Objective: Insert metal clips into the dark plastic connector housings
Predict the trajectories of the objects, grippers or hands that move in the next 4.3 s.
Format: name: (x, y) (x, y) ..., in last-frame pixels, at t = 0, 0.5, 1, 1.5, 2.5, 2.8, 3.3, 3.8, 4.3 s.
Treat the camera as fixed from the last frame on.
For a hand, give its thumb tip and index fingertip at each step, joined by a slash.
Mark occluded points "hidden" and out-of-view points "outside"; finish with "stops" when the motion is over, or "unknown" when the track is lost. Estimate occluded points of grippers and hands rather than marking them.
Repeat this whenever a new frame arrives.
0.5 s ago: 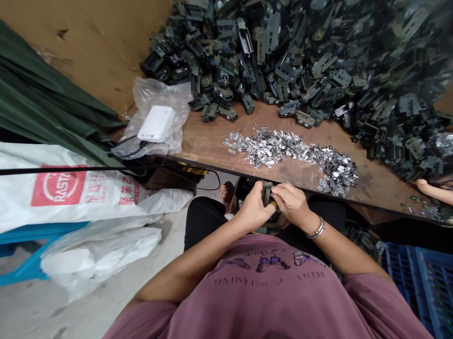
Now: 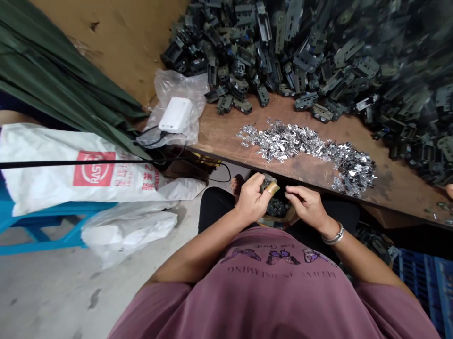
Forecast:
dark plastic connector housing: (268, 184) (260, 192) hidden hidden hidden hidden hidden hidden hidden
dark plastic connector housing: (322, 113) (322, 113) (322, 113) (318, 118) (290, 191) (286, 183) (288, 181) (291, 191) (281, 198)
left hand: (275, 185)/(267, 193) (266, 176)/(269, 183) (279, 185)/(278, 190) (292, 182)/(293, 194) (287, 181)/(287, 190) (291, 189)/(286, 186) (299, 192)/(288, 183) (300, 202)/(294, 187) (293, 210)/(284, 194)
right hand: (289, 194)/(283, 190) (295, 190)/(292, 187) (325, 131)/(328, 123) (320, 129)/(322, 117) (324, 162)/(324, 162) (325, 171)/(320, 170) (323, 175)/(323, 179) (304, 190)/(301, 197) (300, 203)/(293, 203)

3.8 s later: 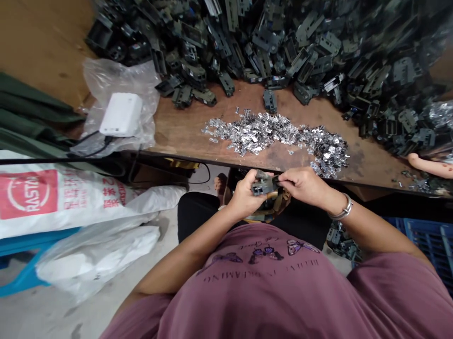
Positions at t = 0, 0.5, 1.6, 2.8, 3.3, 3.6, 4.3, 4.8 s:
dark plastic connector housing: (264, 185) (251, 194) (234, 188) (245, 180) (248, 189) (239, 188) (217, 206) hidden
left hand: (277, 194)/(269, 179) (270, 203)/(260, 189) (245, 184)/(249, 175) (260, 187)/(260, 174) (261, 195)/(252, 188) (260, 192)/(249, 192) (233, 179)/(238, 188) (246, 179)/(245, 184)
right hand: (280, 181)/(277, 188) (276, 194)/(269, 196) (270, 146)/(270, 147) (258, 177)/(261, 175) (259, 187)/(251, 187) (265, 187)/(259, 180) (270, 186)/(266, 185) (281, 151)/(278, 149)

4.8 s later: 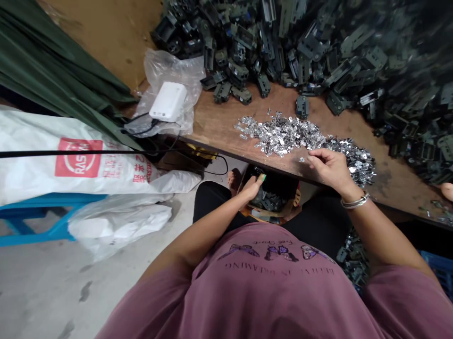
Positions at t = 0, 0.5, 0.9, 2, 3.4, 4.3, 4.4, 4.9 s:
dark plastic connector housing: (302, 106) (303, 106) (302, 113) (285, 189) (278, 193) (263, 186) (257, 188) (276, 188)
left hand: (266, 179)/(263, 183) (279, 206)/(272, 204) (281, 181)/(279, 183) (293, 197)/(285, 183) (285, 202)/(277, 188) (267, 180)/(267, 175) (264, 178)/(262, 175) (283, 185)/(280, 180)
right hand: (309, 158)/(306, 155) (300, 117)/(309, 109) (300, 125)/(301, 113) (301, 188)/(298, 190) (291, 190)/(288, 187) (283, 155)/(284, 157) (286, 157)/(286, 159) (299, 172)/(300, 172)

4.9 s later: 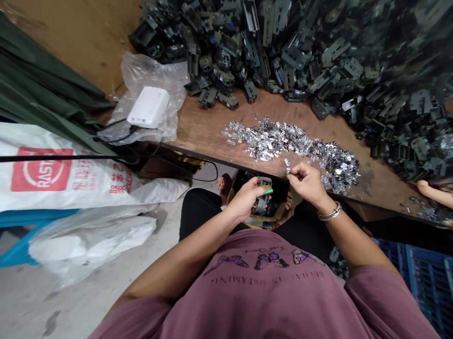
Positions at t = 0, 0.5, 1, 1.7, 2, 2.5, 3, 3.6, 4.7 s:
dark plastic connector housing: (263, 195) (265, 189) (258, 189) (244, 205) hidden hidden hidden hidden hidden
dark plastic connector housing: (319, 107) (319, 107) (319, 107) (319, 107) (319, 107) (315, 114) (275, 179) (276, 186) (268, 201)
left hand: (271, 191)/(269, 185) (272, 200)/(268, 189) (268, 193)/(259, 199) (259, 188)/(256, 192) (254, 186)/(250, 195) (274, 195)/(273, 194) (283, 186)/(277, 181) (284, 195)/(278, 183) (273, 211)/(269, 200)
right hand: (287, 176)/(288, 176) (275, 191)/(268, 191) (280, 195)/(275, 190) (291, 182)/(288, 180) (318, 133)/(323, 125) (317, 119)/(319, 113) (303, 168)/(300, 167) (291, 186)/(288, 190) (284, 207)/(274, 206)

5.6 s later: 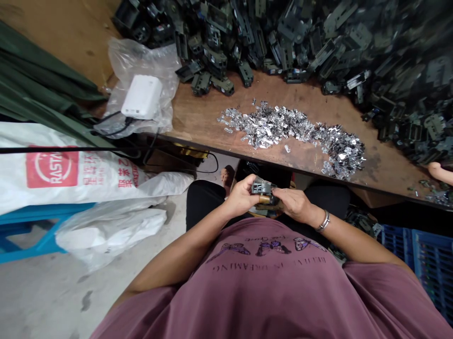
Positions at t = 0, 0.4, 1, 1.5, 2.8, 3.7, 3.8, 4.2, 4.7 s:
dark plastic connector housing: (263, 188) (263, 188) (260, 192) (261, 176) (262, 182) (239, 196) (238, 194) hidden hidden
left hand: (272, 199)/(261, 190) (273, 198)/(265, 183) (267, 186)/(269, 180) (268, 174)/(267, 165) (268, 192)/(264, 185) (236, 167)/(250, 181) (235, 167)/(249, 179) (246, 181)/(244, 189) (257, 173)/(253, 172)
right hand: (281, 201)/(269, 196) (275, 185)/(273, 181) (274, 182)/(268, 177) (280, 159)/(285, 164) (272, 184)/(264, 182) (277, 192)/(272, 191) (277, 192)/(272, 191) (293, 184)/(289, 182) (323, 138)/(321, 133)

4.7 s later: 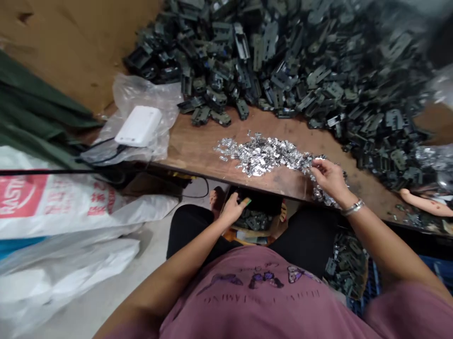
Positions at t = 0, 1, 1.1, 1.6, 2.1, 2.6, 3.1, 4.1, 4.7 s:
dark plastic connector housing: hidden (276, 188) (274, 191) (272, 199) (268, 196) (271, 198) (270, 210) (265, 213) (262, 216)
left hand: (251, 199)/(246, 198) (278, 185)/(280, 190) (280, 193)/(277, 194) (286, 206)/(275, 203) (283, 204)/(273, 197) (286, 208)/(273, 198) (283, 221)/(274, 205) (278, 223)/(271, 209) (269, 234)/(265, 208)
right hand: (312, 167)/(310, 162) (293, 200)/(283, 195) (304, 186)/(296, 180) (308, 173)/(306, 173) (297, 181)/(297, 183) (289, 197)/(289, 203) (294, 214)/(285, 217) (288, 220)/(280, 214) (275, 209)/(269, 198)

